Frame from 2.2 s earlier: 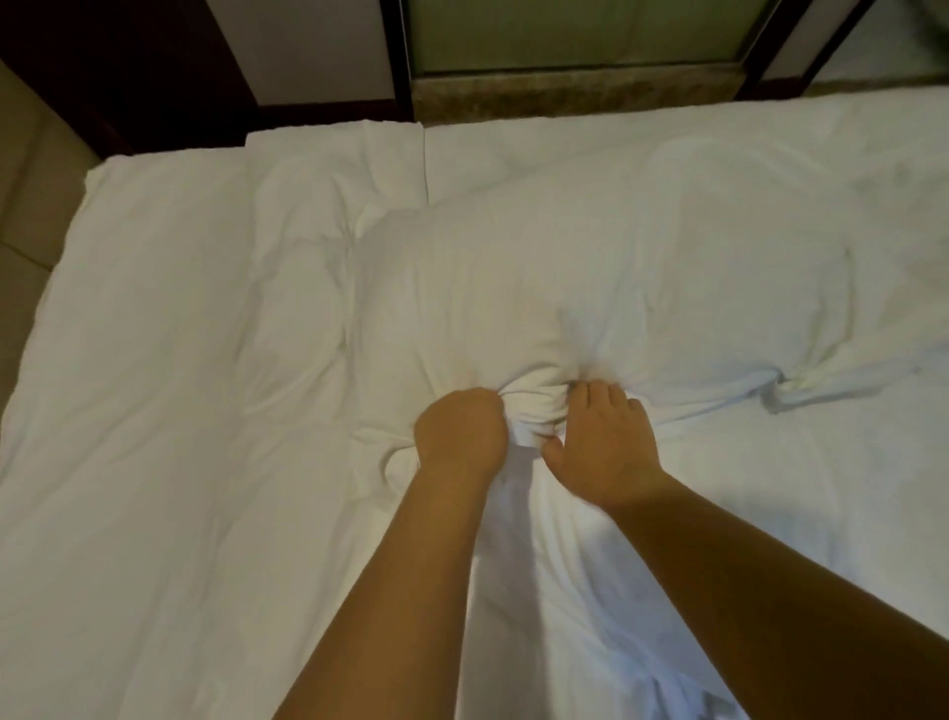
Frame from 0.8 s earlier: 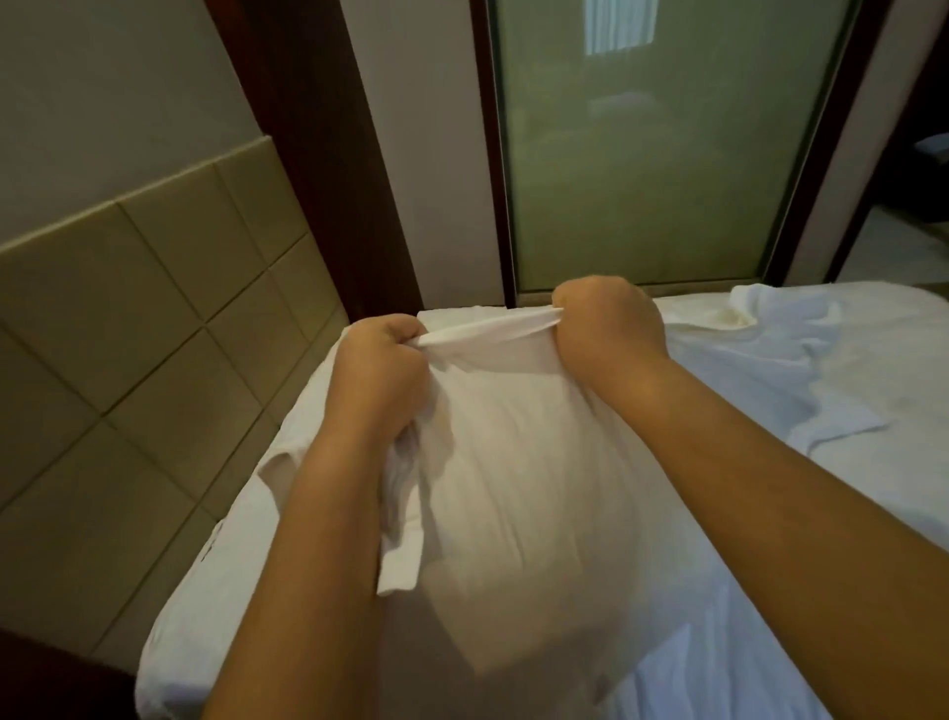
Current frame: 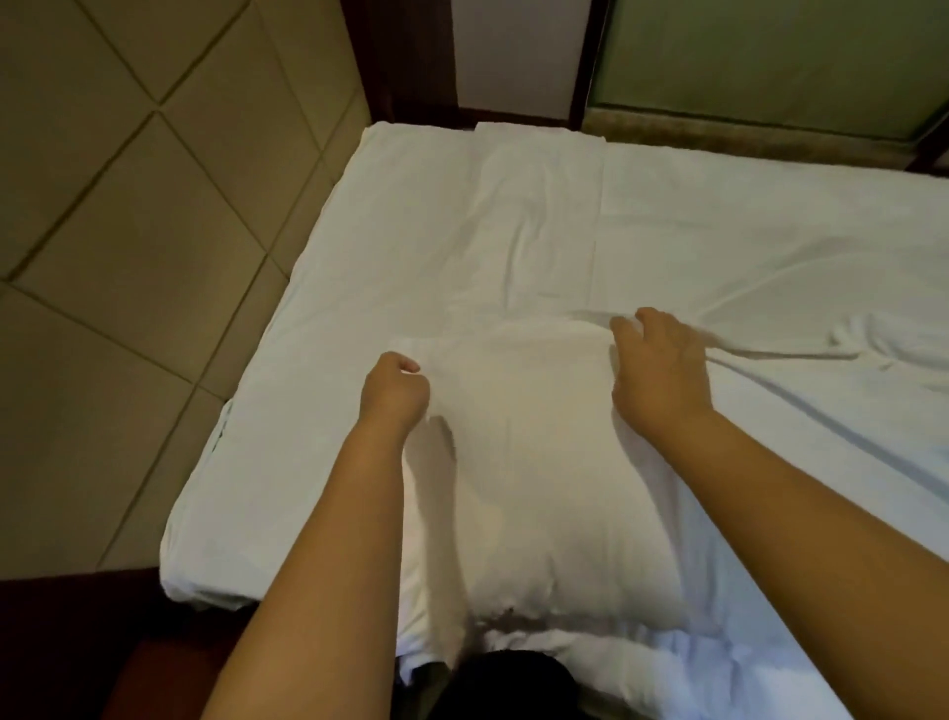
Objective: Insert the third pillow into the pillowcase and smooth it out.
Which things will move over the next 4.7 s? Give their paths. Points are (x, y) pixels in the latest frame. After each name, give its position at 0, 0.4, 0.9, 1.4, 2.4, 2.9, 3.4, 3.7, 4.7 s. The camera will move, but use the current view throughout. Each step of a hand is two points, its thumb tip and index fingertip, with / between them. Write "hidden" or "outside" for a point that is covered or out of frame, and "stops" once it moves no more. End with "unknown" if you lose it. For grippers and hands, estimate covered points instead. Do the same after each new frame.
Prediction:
white pillow in pillowcase: (608, 482) (619, 464) (626, 474) (559, 489) (583, 488) (583, 488) (596, 477) (569, 473) (405, 496)
left hand: (411, 385)/(419, 368) (456, 487)/(460, 480) (420, 473)/(429, 462) (377, 358)/(407, 328) (551, 370)/(541, 350) (826, 490)/(866, 486) (846, 497)/(852, 488) (821, 512)/(811, 496) (320, 255)/(313, 231)
right hand: (643, 378)/(628, 342) (503, 416)/(479, 402) (493, 410)/(466, 391) (438, 274)/(394, 269) (651, 417)/(633, 392) (836, 560)/(852, 554) (832, 566)/(851, 565) (834, 576)/(852, 561) (373, 377)/(358, 335)

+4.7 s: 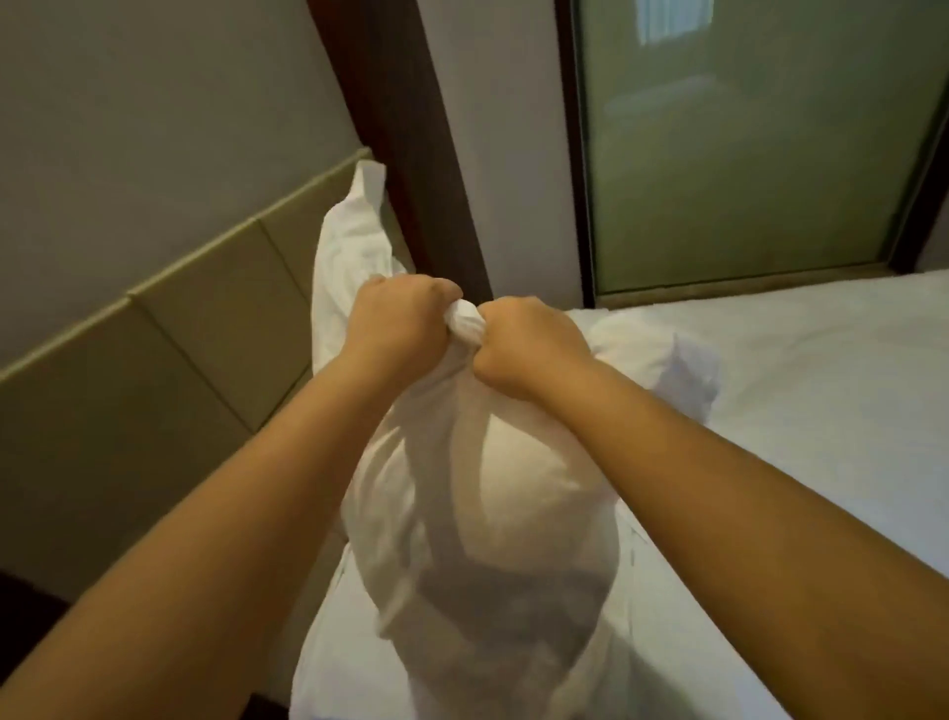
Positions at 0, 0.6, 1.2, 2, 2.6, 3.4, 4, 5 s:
white pillow in pillowcase: (497, 534) (456, 543) (434, 435) (407, 238) (424, 285) (379, 273) (551, 308) (551, 308)
left hand: (458, 318)/(455, 314) (326, 466)/(331, 447) (322, 319)/(338, 320) (359, 204)/(357, 181) (410, 274)/(401, 266) (352, 238)/(349, 225) (512, 453)/(512, 441) outside
right hand: (477, 344)/(470, 339) (428, 359)/(424, 350) (412, 287)/(408, 295) (356, 135)/(347, 119) (404, 232)/(405, 230) (399, 274)/(396, 273) (618, 418)/(618, 421) outside

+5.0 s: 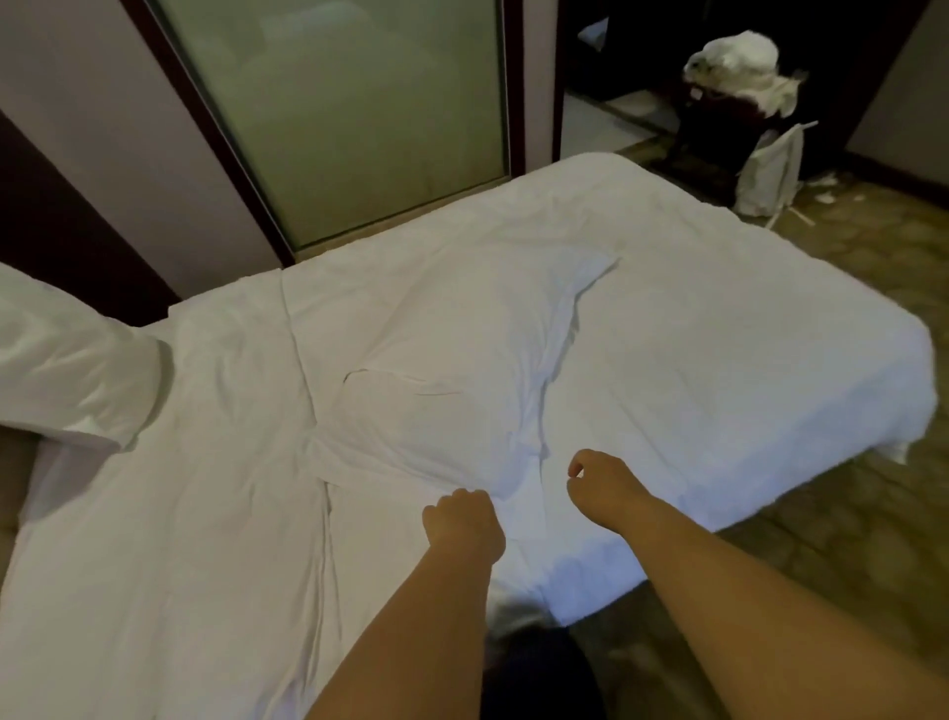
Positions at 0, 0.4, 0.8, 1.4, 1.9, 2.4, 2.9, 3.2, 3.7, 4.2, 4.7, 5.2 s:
white pillow in pillowcase: (452, 364) (452, 364) (465, 347) (467, 340) (470, 340) (496, 318) (591, 335) (681, 370) (697, 395) (611, 344) (592, 333) (627, 335)
left hand: (479, 520)/(479, 504) (516, 462)/(515, 451) (522, 385)/(522, 385) (546, 366)/(517, 359) (530, 369)/(511, 363) (529, 351)/(519, 352) (583, 332)/(576, 337) (644, 319)/(634, 320) (602, 327)/(610, 331) (529, 300)/(518, 287) (591, 289)/(587, 285) (658, 281)/(668, 277)
right hand: (582, 479)/(576, 479) (598, 427)/(595, 431) (611, 365)/(605, 370) (572, 345)/(547, 333) (555, 339)/(552, 343) (547, 304)/(545, 314) (636, 272)/(643, 274) (705, 252)/(728, 249) (671, 267)/(687, 267) (580, 244)/(558, 246) (679, 288)/(676, 287) (706, 322)/(716, 333)

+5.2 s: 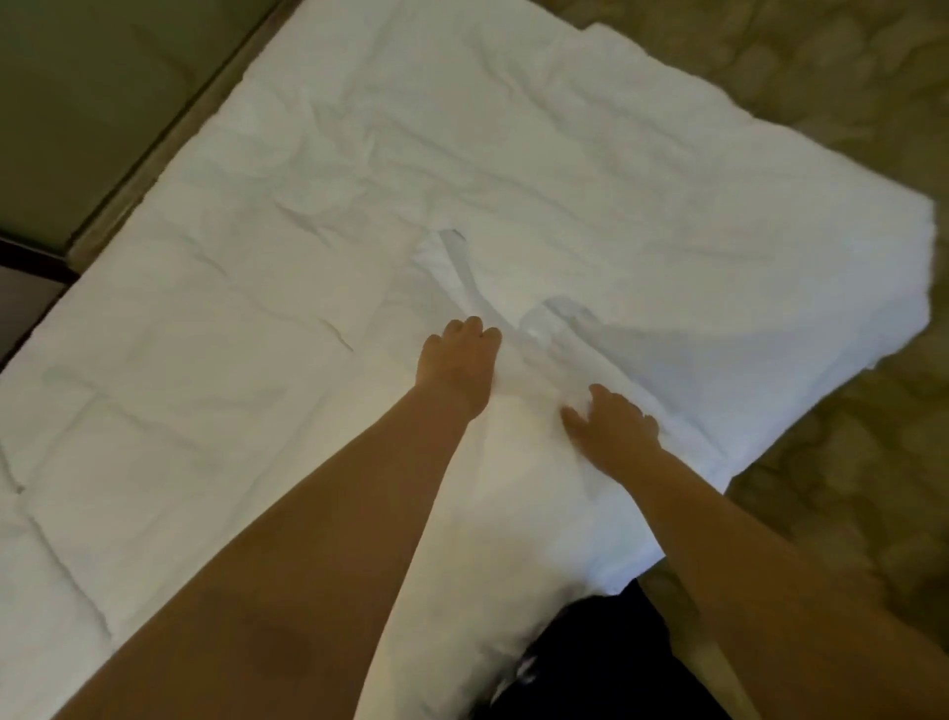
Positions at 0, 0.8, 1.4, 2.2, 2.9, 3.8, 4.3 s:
white pillow in pillowcase: (430, 520) (374, 593) outside outside outside outside outside
left hand: (469, 364)/(488, 337) (481, 475)/(471, 467) outside outside outside unknown
right hand: (566, 404)/(592, 393) (489, 485)/(511, 474) outside unknown

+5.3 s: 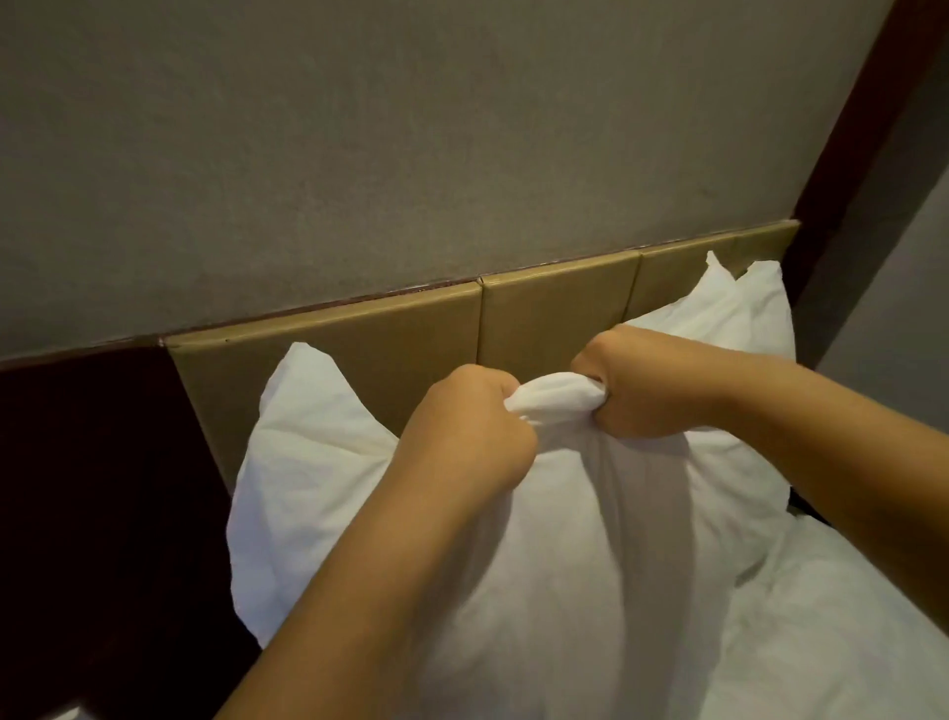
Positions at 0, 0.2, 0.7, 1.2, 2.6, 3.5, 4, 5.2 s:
white pillow in pillowcase: (541, 586) (512, 588) (465, 597) (488, 571) (461, 562) (479, 506) stops
left hand: (509, 435)/(532, 427) (503, 426)/(501, 407) (462, 434)/(457, 430) (472, 394)/(486, 396) (440, 395)/(447, 403) outside outside (627, 329)/(617, 341)
right hand: (599, 416)/(598, 420) (569, 418)/(574, 418) (538, 409)/(529, 404) (540, 380)/(537, 378) (547, 360)/(545, 339) outside outside (798, 401)/(791, 397)

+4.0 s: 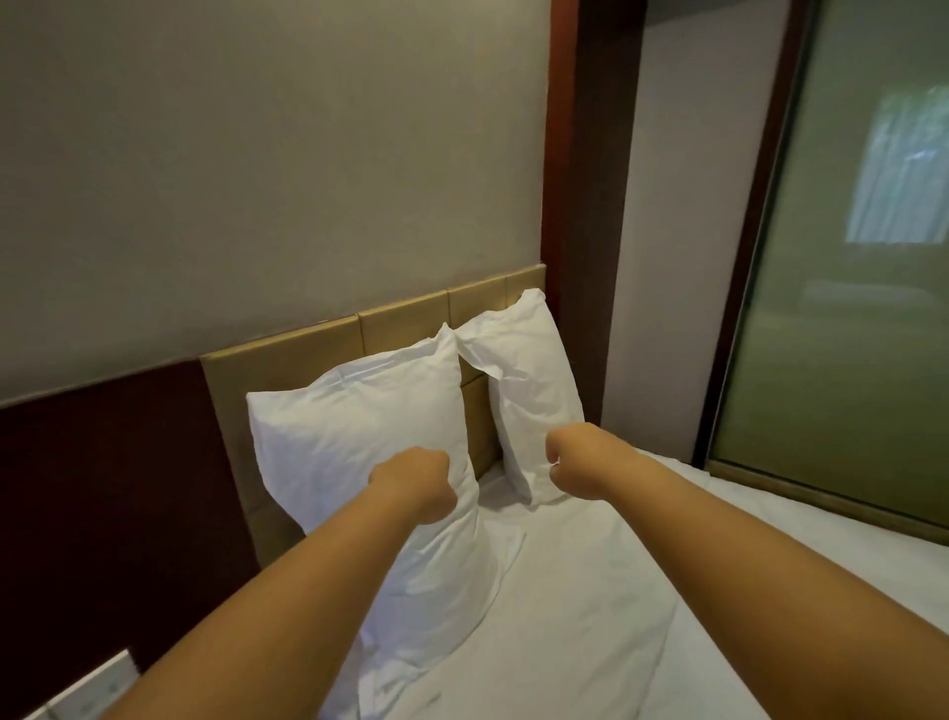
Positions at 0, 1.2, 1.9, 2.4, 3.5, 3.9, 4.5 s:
white pillow in pillowcase: (531, 393) (531, 393) (527, 365) (516, 357) (500, 370) (495, 363) (498, 354)
white pillow in pillowcase: (393, 505) (393, 505) (393, 505) (393, 505) (393, 505) (393, 505) (386, 529)
left hand: (444, 484)/(440, 475) (433, 319)/(430, 325) (483, 367)/(490, 357) (467, 349)/(464, 349) (467, 326)/(468, 323) (451, 312)/(454, 306) (425, 354)/(423, 357)
right hand: (555, 468)/(552, 460) (516, 336)/(516, 337) (506, 396)/(505, 397) (494, 387)/(492, 393) (476, 322)/(471, 311) (479, 311)/(480, 307) (450, 339)/(443, 335)

